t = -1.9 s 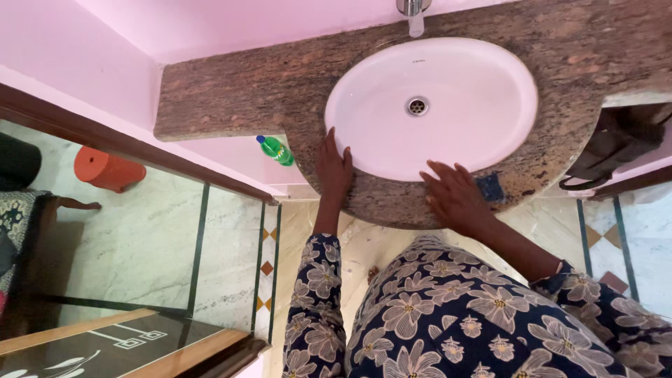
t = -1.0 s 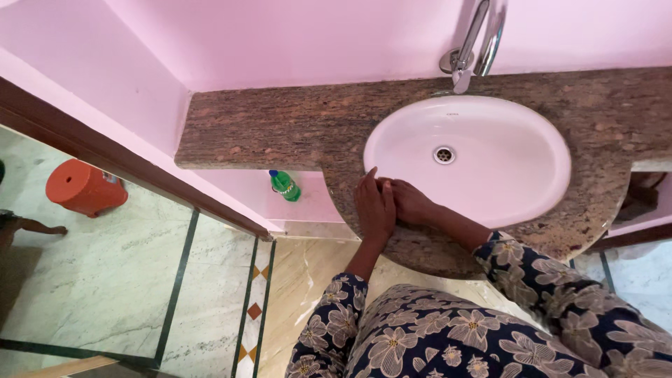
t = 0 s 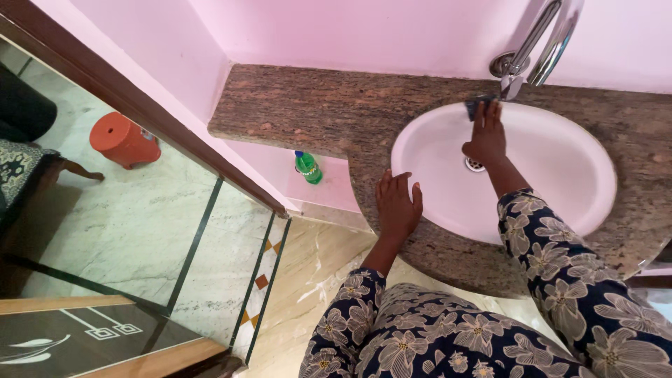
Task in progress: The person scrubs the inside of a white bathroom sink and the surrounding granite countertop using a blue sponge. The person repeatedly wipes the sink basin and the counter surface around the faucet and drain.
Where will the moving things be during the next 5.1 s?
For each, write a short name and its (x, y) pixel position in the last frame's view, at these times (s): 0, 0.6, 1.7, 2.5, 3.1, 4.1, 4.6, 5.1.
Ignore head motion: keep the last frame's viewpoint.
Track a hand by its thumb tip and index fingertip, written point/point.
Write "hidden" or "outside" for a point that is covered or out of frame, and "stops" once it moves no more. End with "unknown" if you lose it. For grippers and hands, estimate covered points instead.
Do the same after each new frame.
blue scrub sponge: (481, 108) (403, 172) (555, 135) (387, 149) (455, 238) hidden hidden (526, 244)
left hand: (416, 185)/(408, 173) (413, 180)/(402, 164) (417, 193)/(411, 185) (419, 186)/(395, 159) (459, 219)/(453, 206) (420, 153)/(421, 151) (424, 204)/(423, 206) (522, 254)/(517, 245)
right hand: (467, 143)/(484, 101) (431, 201)/(404, 171) (540, 167)/(555, 137) (412, 182)/(390, 152) (469, 252)/(453, 235) (538, 257)/(535, 249) (537, 258)/(535, 249) (542, 257)/(540, 245)

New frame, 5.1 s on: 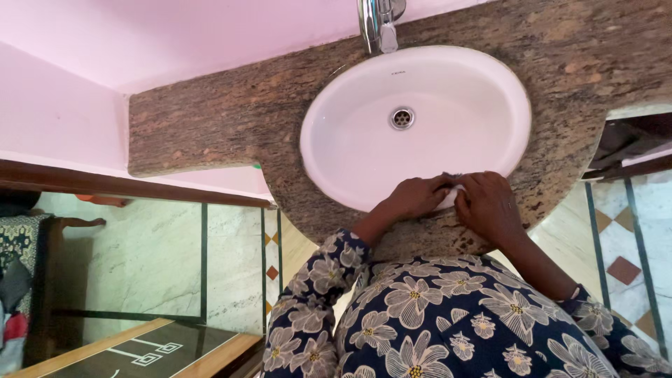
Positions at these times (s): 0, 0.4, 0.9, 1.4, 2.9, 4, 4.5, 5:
blue scrub sponge: (454, 180) (347, 180) (328, 170) (330, 164) (516, 77) (302, 179) (290, 91) (242, 81)
left hand: (450, 192)/(450, 182) (346, 182)/(345, 181) (330, 181)/(317, 156) (325, 172)/(306, 147) (322, 167)/(321, 165) (338, 197)/(312, 177) (326, 105)/(301, 85) (283, 96)/(255, 79)
right hand: (461, 193)/(459, 180) (461, 184)/(458, 174) (357, 207)/(346, 178) (345, 189)/(338, 165) (523, 101)/(530, 98) (393, 215)/(373, 201) (401, 206)/(387, 194) (415, 188)/(416, 178)

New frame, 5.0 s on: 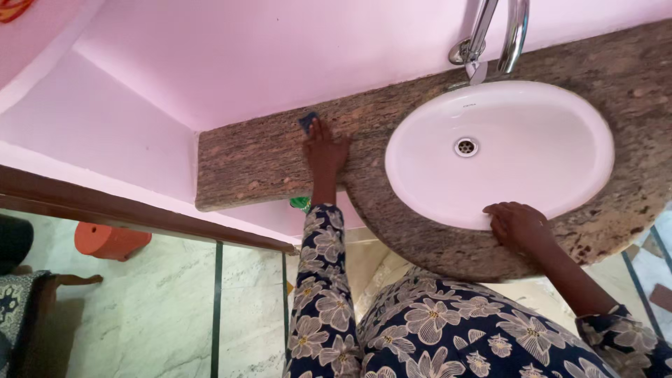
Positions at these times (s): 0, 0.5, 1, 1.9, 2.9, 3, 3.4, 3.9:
blue scrub sponge: (310, 123) (307, 107) (384, 125) (338, 155) (330, 164) (343, 173) (358, 223) (534, 250)
left hand: (349, 136)/(320, 122) (344, 111)/(317, 99) (417, 154)/(396, 126) (374, 187)/(353, 157) (367, 189)/(343, 165) (381, 199)/(353, 174) (402, 251)/(370, 224) (528, 283)/(535, 251)
right hand: (493, 218)/(489, 209) (512, 225)/(509, 217) (510, 205)/(507, 199) (398, 202)/(408, 182) (457, 250)/(456, 226) (455, 247)/(456, 224) (456, 274)/(451, 249) (535, 283)/(547, 254)

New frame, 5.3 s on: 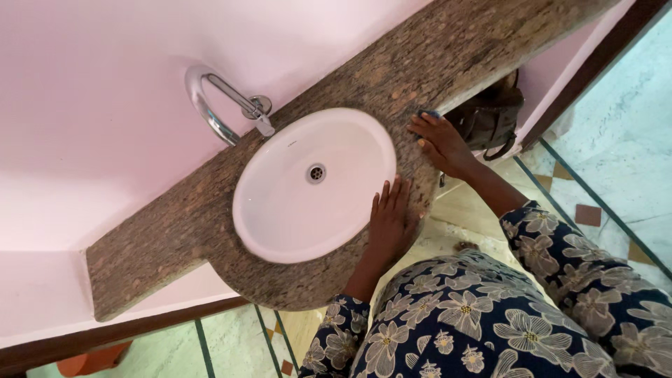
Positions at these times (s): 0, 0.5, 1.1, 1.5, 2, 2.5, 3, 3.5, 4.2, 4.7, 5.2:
blue scrub sponge: (427, 118) (544, 33) (412, 122) (494, 68) (503, 61) (429, 105) (432, 89) (436, 74) (455, 39) (468, 16) (356, 73)
left hand: (417, 217)/(404, 183) (429, 157)/(398, 129) (411, 152)/(394, 134) (409, 155)/(391, 135) (408, 155)/(389, 136) (408, 157)/(392, 136) (413, 159)/(394, 142) (410, 154)/(383, 139) (407, 154)/(381, 144) (407, 154)/(379, 143) (406, 146)/(373, 139)
right hand: (422, 142)/(411, 126) (522, 59)/(518, 51) (415, 147)/(402, 132) (498, 91)/(481, 82) (498, 85)/(487, 72) (439, 126)/(420, 117) (543, 29)/(546, 5) (424, 116)/(424, 86) (467, 56)/(471, 33) (451, 50)/(465, 17) (357, 110)/(356, 80)

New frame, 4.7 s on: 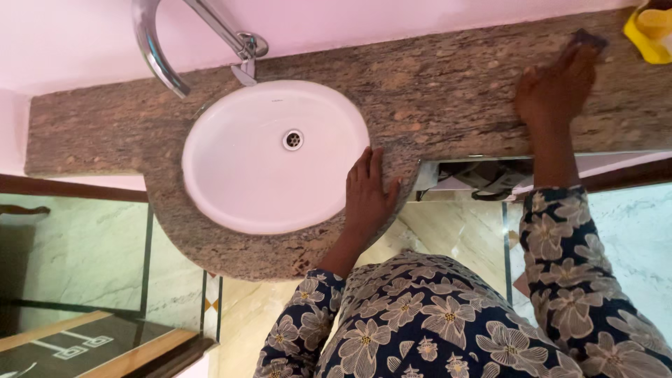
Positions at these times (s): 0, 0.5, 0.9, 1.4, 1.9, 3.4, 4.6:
blue scrub sponge: (587, 44) (408, 40) (376, 130) (378, 154) (352, 186) (241, 214) (266, 212)
left hand: (397, 179)/(376, 149) (402, 170)/(373, 140) (390, 180)/(362, 150) (391, 182)/(366, 154) (358, 227)/(331, 194) (225, 187)/(185, 174) (259, 217)/(245, 202)
right hand: (535, 76)/(582, 43) (384, 87)/(404, 47) (375, 175)/(376, 138) (381, 192)/(375, 161) (361, 222)/(353, 191) (255, 259)/(247, 215) (275, 235)/(264, 210)

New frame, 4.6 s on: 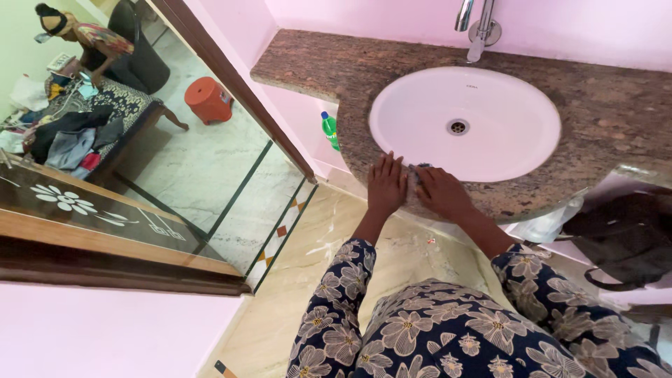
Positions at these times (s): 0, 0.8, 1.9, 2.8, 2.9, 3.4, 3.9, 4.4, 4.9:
blue scrub sponge: (421, 169) (438, 194) (608, 200) outside (671, 164) (607, 99) (546, 125) (500, 146) (463, 162)
left hand: (405, 173)/(399, 157) (418, 184)/(413, 162) (565, 199)/(559, 163) (551, 210)/(540, 171) (552, 210)/(541, 171) (541, 201)/(528, 176) (466, 193)/(450, 177) (468, 188)/(453, 175) (449, 179)/(435, 170)
right hand: (418, 191)/(419, 167) (436, 216)/(437, 195) (587, 222)/(596, 201) outside (640, 192)/outside (580, 124)/(602, 95) outside (504, 163)/(509, 160) (476, 170)/(459, 166)

